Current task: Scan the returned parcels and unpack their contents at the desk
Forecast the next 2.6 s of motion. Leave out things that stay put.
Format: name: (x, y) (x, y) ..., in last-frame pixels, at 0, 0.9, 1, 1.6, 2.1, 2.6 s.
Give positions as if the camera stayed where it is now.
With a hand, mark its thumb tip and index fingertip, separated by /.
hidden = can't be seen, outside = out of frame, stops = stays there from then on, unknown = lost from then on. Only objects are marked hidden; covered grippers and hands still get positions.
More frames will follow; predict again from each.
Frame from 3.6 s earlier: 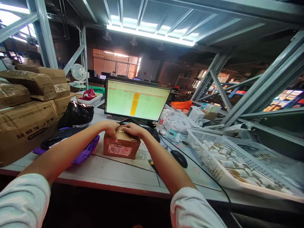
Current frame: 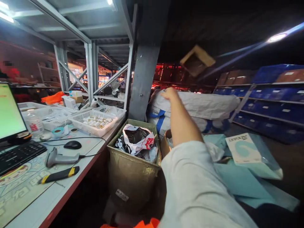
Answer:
grey barcode scanner: (61, 158) (61, 158) (61, 158) (53, 153) outside outside

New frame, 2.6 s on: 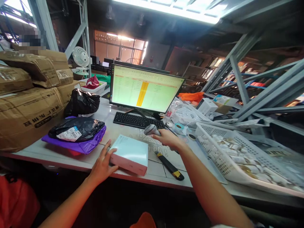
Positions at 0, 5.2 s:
grey barcode scanner: (154, 131) (179, 154)
black plastic mailer with label: (76, 129) (125, 147)
left hand: (114, 162)/(115, 150) (127, 140)/(121, 139)

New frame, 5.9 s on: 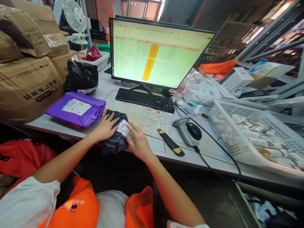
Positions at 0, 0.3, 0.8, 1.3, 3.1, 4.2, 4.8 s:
grey barcode scanner: (185, 131) (185, 131) (182, 124) (145, 120) (188, 132) stops
black plastic mailer with label: (115, 133) (117, 136) (119, 137) (119, 136) (105, 119) (124, 127) (125, 129)
black and yellow utility knife: (171, 142) (171, 142) (171, 142) (171, 142) (171, 142) hidden (156, 136)
left hand: (118, 126)/(119, 118) (117, 132)/(117, 121) (117, 132)/(116, 121) (117, 132)/(116, 121) (97, 126)/(99, 121) (112, 115)/(114, 118) (111, 115)/(110, 109)
right hand: (127, 135)/(125, 126) (129, 139)/(127, 133) (176, 131)/(187, 127) (150, 129)/(152, 130) (155, 110)/(158, 103) (130, 120)/(124, 116) (158, 138)/(152, 138)

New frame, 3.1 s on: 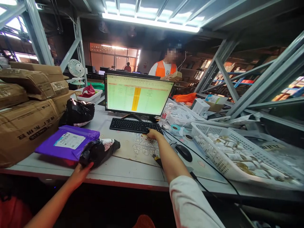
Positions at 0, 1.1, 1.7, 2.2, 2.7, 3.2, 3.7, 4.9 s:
black plastic mailer with label: (100, 152) (119, 158) (121, 160) (123, 159) (121, 158) (117, 153) (121, 156) (126, 158)
black and yellow utility knife: (159, 161) hidden (152, 165) (160, 158) stops
left hand: (93, 160)/(94, 154) (107, 146)/(108, 149) (106, 146)/(105, 141) (121, 157)/(124, 158) (122, 153)/(122, 157) (137, 167)/(135, 169) (118, 158)/(122, 153) (141, 174)/(137, 176)
right hand: (146, 137)/(148, 130) (126, 150)/(120, 146) (154, 166)/(148, 167) (128, 147)/(126, 142) (120, 157)/(118, 143) (124, 150)/(120, 141) (130, 145)/(127, 143) (130, 146)/(126, 142)

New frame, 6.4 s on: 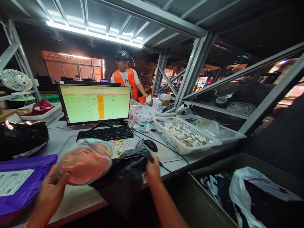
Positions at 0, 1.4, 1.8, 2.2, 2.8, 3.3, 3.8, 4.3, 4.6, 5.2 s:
round clear zip pouch: hidden (98, 153) (101, 145) (94, 146) (91, 144) (90, 143) (93, 150) (95, 149) (94, 148) (88, 136)
beige adhesive bra: hidden (99, 152) hidden hidden hidden hidden hidden hidden hidden (87, 137)

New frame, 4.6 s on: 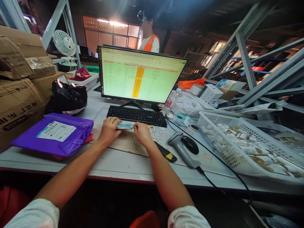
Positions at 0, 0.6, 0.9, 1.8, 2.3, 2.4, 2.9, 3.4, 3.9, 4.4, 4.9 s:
round clear zip pouch: (125, 126) (123, 112) (123, 121) (130, 126) (123, 128) (124, 130) (125, 134) (124, 133) (124, 129) (124, 124) (124, 127)
beige adhesive bra: hidden (122, 113) (123, 122) (130, 128) (123, 126) (124, 127) (126, 136) (126, 137) (134, 128) (149, 123) (166, 123)
left hand: (122, 128)/(122, 122) (114, 115)/(117, 113) (117, 116)/(116, 114) (125, 127)/(123, 117) (120, 121)/(113, 116) (122, 125)/(114, 116) (124, 129)/(124, 122) (125, 127)/(124, 132) (120, 121)/(120, 115) (115, 117)/(116, 118) (120, 121)/(119, 115)
right hand: (135, 126)/(132, 128) (129, 127)/(129, 129) (118, 140)/(122, 143) (145, 118)/(144, 124) (133, 123)/(135, 117) (131, 128)/(133, 120) (137, 117)/(135, 119) (123, 128)/(126, 122) (136, 125)/(135, 119) (163, 118)/(163, 117) (178, 119)/(174, 118)

